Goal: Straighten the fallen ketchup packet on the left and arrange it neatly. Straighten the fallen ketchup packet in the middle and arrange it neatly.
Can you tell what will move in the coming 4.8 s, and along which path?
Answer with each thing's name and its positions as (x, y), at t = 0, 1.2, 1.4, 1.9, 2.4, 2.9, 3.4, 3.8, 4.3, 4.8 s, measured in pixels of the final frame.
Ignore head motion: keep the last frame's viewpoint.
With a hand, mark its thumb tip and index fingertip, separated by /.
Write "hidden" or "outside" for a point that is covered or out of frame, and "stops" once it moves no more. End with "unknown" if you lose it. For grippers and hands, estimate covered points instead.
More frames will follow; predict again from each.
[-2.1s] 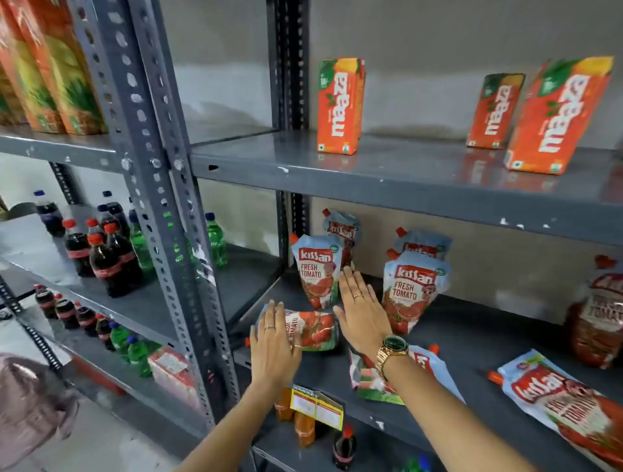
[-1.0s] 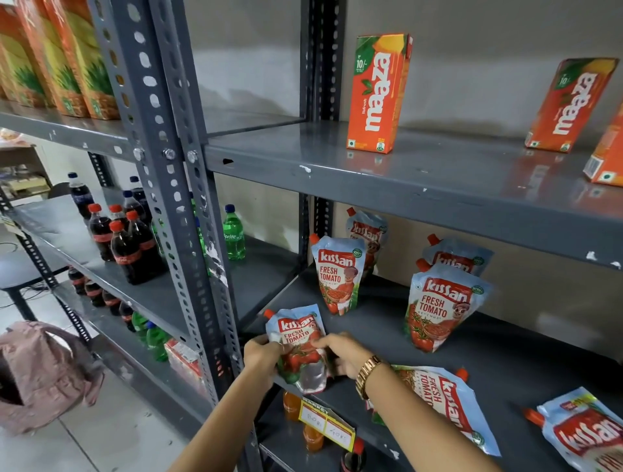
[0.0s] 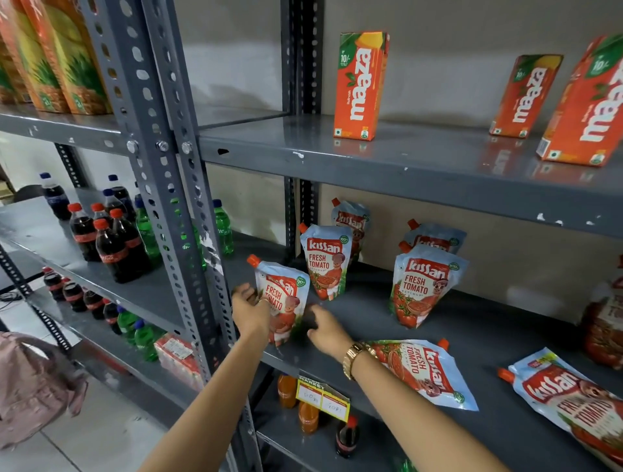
small Kissan ketchup pouch: (421, 370) (412, 379) (419, 386) (452, 327) (445, 344) stops
large Kissan ketchup pouch: (572, 407) (572, 407) (572, 407) (572, 407) (572, 407) (572, 407) outside (615, 446) (617, 432) outside
left hand: (264, 301)/(253, 290) (403, 369)/(391, 369) (422, 390)/(412, 384) (441, 364)/(435, 327) (429, 371)/(400, 333) (502, 433)/(493, 430) outside/(595, 444) (566, 419)/(559, 417) (575, 421)/(591, 398) (559, 397)/(553, 352)
right hand: (316, 328)/(308, 307) (432, 371)/(436, 412) (432, 379)/(434, 396) (463, 346)/(478, 340) (506, 381)/(498, 356) outside outside (622, 439)/(618, 452) (613, 421)/(612, 415) outside

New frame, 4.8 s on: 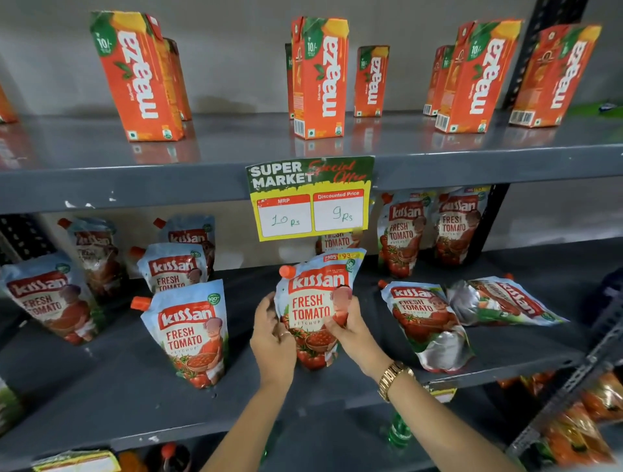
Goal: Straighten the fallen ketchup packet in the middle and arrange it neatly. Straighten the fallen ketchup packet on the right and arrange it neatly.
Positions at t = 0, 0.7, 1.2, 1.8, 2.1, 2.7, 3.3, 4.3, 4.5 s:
large Kissan ketchup pouch: (426, 323) (426, 323) (423, 328) (421, 318) (422, 290) (434, 291) stops
large Kissan ketchup pouch: (501, 302) (501, 302) (501, 302) (501, 302) (501, 302) (501, 302) (501, 303) (510, 301) (523, 273)
left hand: (281, 333)/(272, 298) (356, 325)/(356, 312) (408, 321)/(382, 315) (405, 330)/(398, 306) (404, 307)/(392, 283) (454, 283)/(441, 280) (475, 286)/(457, 274) (530, 316)/(502, 297) (528, 303)/(509, 276)
right hand: (322, 319)/(330, 298) (465, 293)/(452, 301) (434, 327)/(434, 329) (430, 314)/(424, 302) (426, 304)/(428, 276) (502, 281)/(506, 275) (529, 324)/(537, 321) (508, 294)/(506, 290) (531, 271)/(533, 260)

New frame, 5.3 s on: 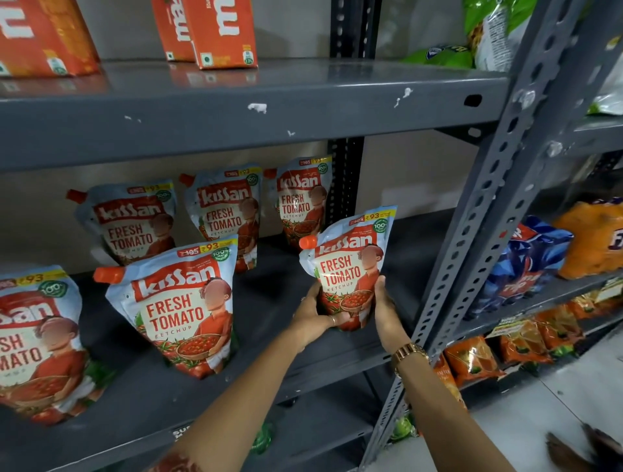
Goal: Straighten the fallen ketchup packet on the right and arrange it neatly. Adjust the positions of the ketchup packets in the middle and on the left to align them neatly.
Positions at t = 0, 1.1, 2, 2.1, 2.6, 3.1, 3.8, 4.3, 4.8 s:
large Kissan ketchup pouch: (34, 348) (34, 348) (34, 348) (34, 348) (34, 348) (34, 348) (65, 345) (112, 347) (120, 354)
large Kissan ketchup pouch: (179, 308) (179, 308) (226, 318) (228, 318) (242, 318) stops
left hand: (353, 317)/(328, 282) (189, 354)/(165, 344) (232, 372)/(211, 339) (233, 374)/(213, 340) (158, 351)/(154, 350) outside (36, 414)/(43, 376) (78, 424)/(82, 379) outside
right hand: (379, 274)/(359, 275) (255, 331)/(258, 316) (238, 369)/(254, 346) (240, 369)/(255, 345) (226, 344)/(259, 315) (84, 391)/(86, 363) (68, 403)/(108, 365) (106, 413)/(138, 378) (41, 419)/(63, 397)

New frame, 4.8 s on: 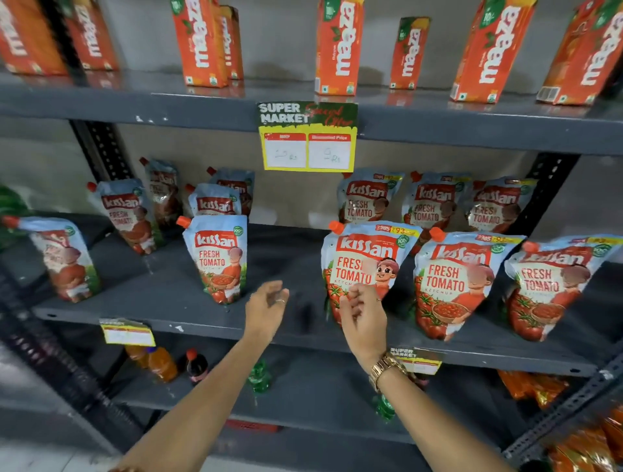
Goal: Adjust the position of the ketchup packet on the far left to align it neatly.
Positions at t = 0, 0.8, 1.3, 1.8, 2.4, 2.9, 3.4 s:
small Kissan ketchup pouch: (64, 258) (64, 258) (64, 258) (64, 258) (64, 258) (72, 261) (90, 261)
small Kissan ketchup pouch: (218, 258) (218, 258) (207, 261) (195, 262) stops
left hand: (284, 292)/(281, 285) (197, 281)/(189, 273) (188, 282)/(190, 279) (176, 285)/(179, 279) (77, 281)/(81, 278) (46, 276)/(47, 270) (65, 278)/(70, 271)
right hand: (342, 297)/(348, 291) (230, 290)/(247, 270) (209, 288)/(219, 278) (198, 289)/(210, 282) (154, 284)/(161, 277) (83, 290)/(101, 273) (90, 285)/(104, 281)

